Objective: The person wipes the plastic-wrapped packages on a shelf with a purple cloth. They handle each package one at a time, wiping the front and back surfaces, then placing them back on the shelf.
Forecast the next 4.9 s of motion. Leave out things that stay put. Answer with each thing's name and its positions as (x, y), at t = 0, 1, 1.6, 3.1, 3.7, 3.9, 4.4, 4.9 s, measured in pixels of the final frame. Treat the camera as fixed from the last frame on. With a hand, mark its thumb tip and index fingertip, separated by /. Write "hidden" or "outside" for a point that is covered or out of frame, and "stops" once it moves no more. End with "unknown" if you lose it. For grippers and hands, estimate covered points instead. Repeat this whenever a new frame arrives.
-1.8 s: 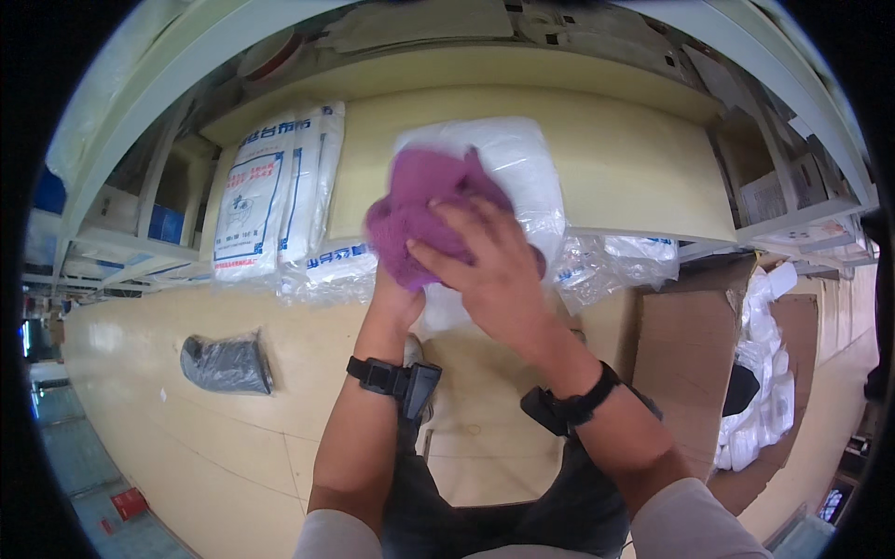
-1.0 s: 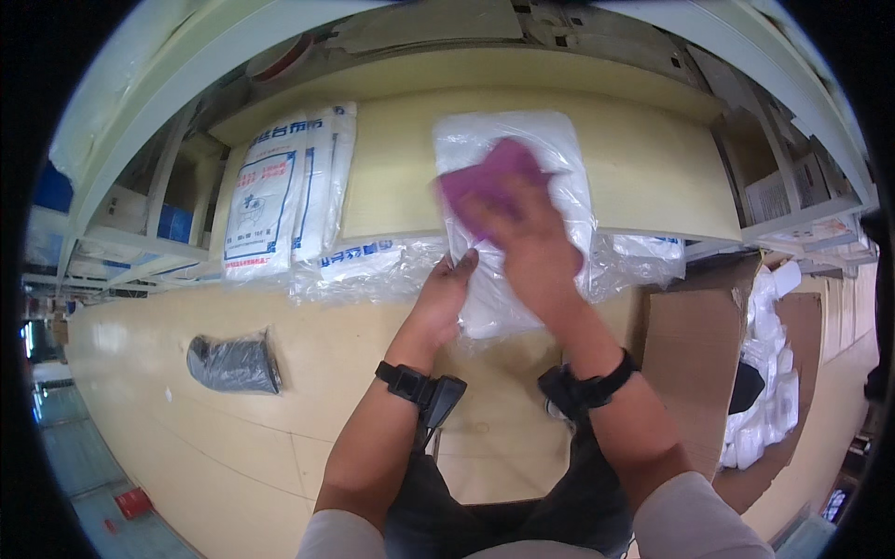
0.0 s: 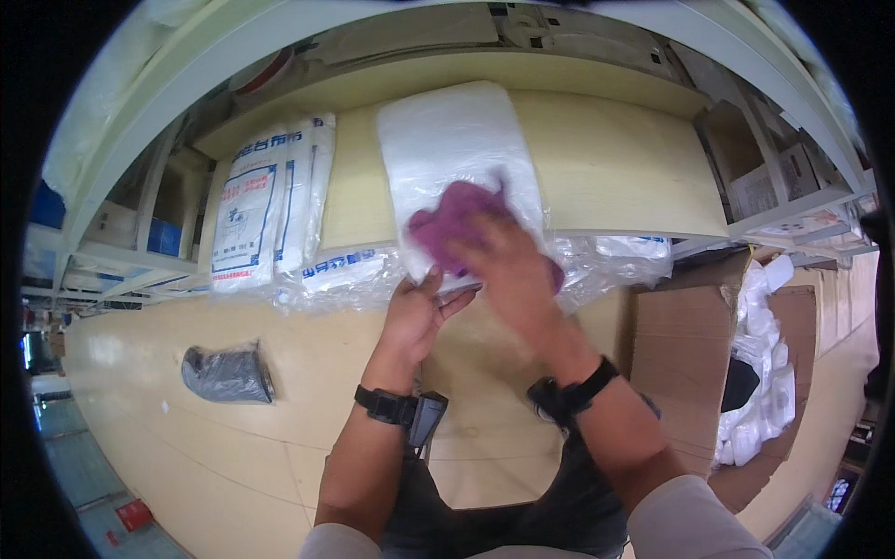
purple cloth: (468, 228) (598, 183) (601, 198) stops
white plastic-wrapped tablecloth package: (459, 179) (458, 187) (454, 180) (454, 183) (458, 185) (461, 183) (446, 184) (488, 229)
left hand: (437, 265)/(446, 256) (404, 263)/(406, 259) (404, 253)/(396, 233) (420, 253)/(422, 256) (394, 260)/(397, 252) (429, 268)/(424, 280) (395, 250)/(425, 247) (356, 292)/(413, 249)
right hand: (480, 260)/(458, 239) (610, 218)/(614, 181) (463, 264)/(462, 254) (456, 294)/(450, 276) (495, 269)/(474, 255) (529, 241)/(522, 213) (526, 259)/(489, 209) (582, 306)/(586, 252)

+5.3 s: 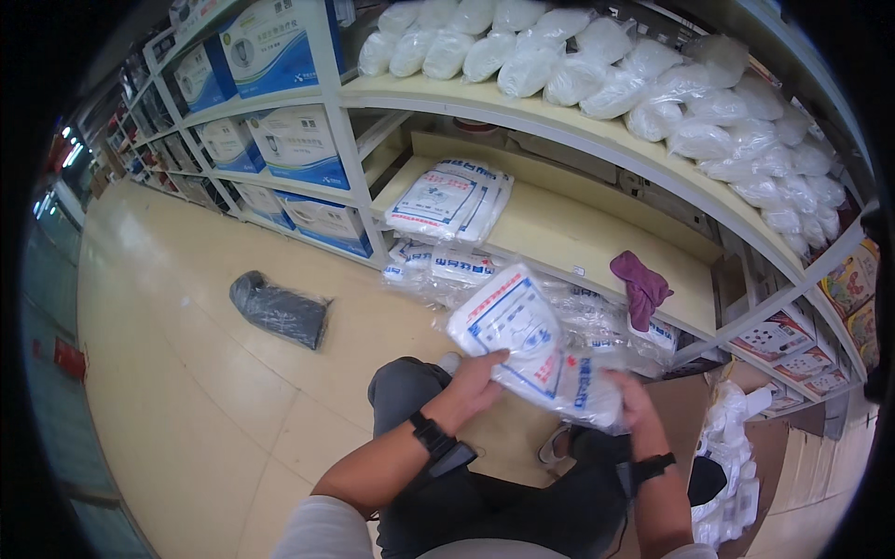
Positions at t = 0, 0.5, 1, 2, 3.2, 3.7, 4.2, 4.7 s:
purple cloth: (640, 285) (640, 285) (640, 285) (640, 285) (639, 281) (637, 296) (624, 273) (621, 297)
white plastic-wrapped tablecloth package: (538, 349) (457, 335) (445, 299) (432, 282) hidden hidden hidden hidden
white plastic-wrapped tablecloth package: (438, 197) (438, 197) (438, 197) (438, 197) (568, 230) (585, 261) (593, 255) (589, 263)
left hand: (506, 347)/(509, 336) (414, 322)/(421, 315) (408, 280)/(409, 272) (422, 283)/(409, 277) (522, 234)/(524, 230) (539, 283)/(541, 284) (562, 303)/(560, 311) (547, 304)/(547, 304)
right hand: (603, 370)/(589, 369) (519, 344)/(511, 344) (488, 319)/(488, 315) (484, 306)/(484, 305) (634, 293)/(643, 286) (619, 305)/(640, 284) (627, 285)/(644, 267) (617, 302)/(633, 289)

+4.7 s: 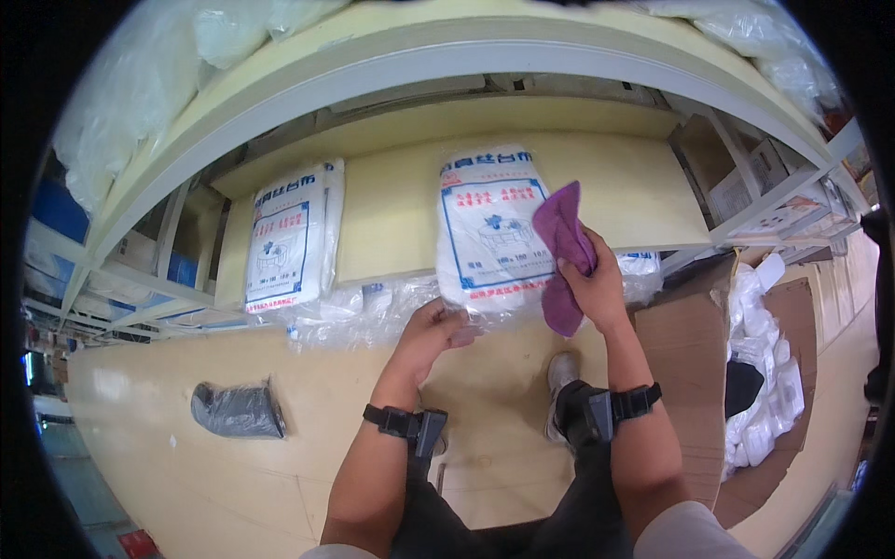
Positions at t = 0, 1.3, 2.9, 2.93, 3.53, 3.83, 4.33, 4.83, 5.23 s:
purple cloth: (565, 252) (524, 263) (513, 283) (518, 282) (564, 260) (560, 247) (546, 238) (561, 233) (504, 247)
white plastic-wrapped tablecloth package: (495, 231) (479, 218) (472, 218) (472, 219) (484, 229) (484, 229) (496, 236) (499, 245) (502, 258)
left hand: (464, 312)/(465, 305) (443, 299)/(461, 294) (508, 292)/(521, 290) (508, 294)/(521, 292) (504, 309)/(509, 300) (426, 299)/(430, 294) (480, 321)/(487, 310) (480, 337)/(486, 326) (478, 305)/(474, 294)
right hand: (563, 259)/(580, 227) (542, 296)/(548, 265) (542, 310)/(539, 265) (544, 311)/(540, 269) (576, 294)/(566, 262) (571, 283)/(566, 231) (562, 266)/(547, 237) (574, 272)/(565, 230) (522, 289)/(499, 259)

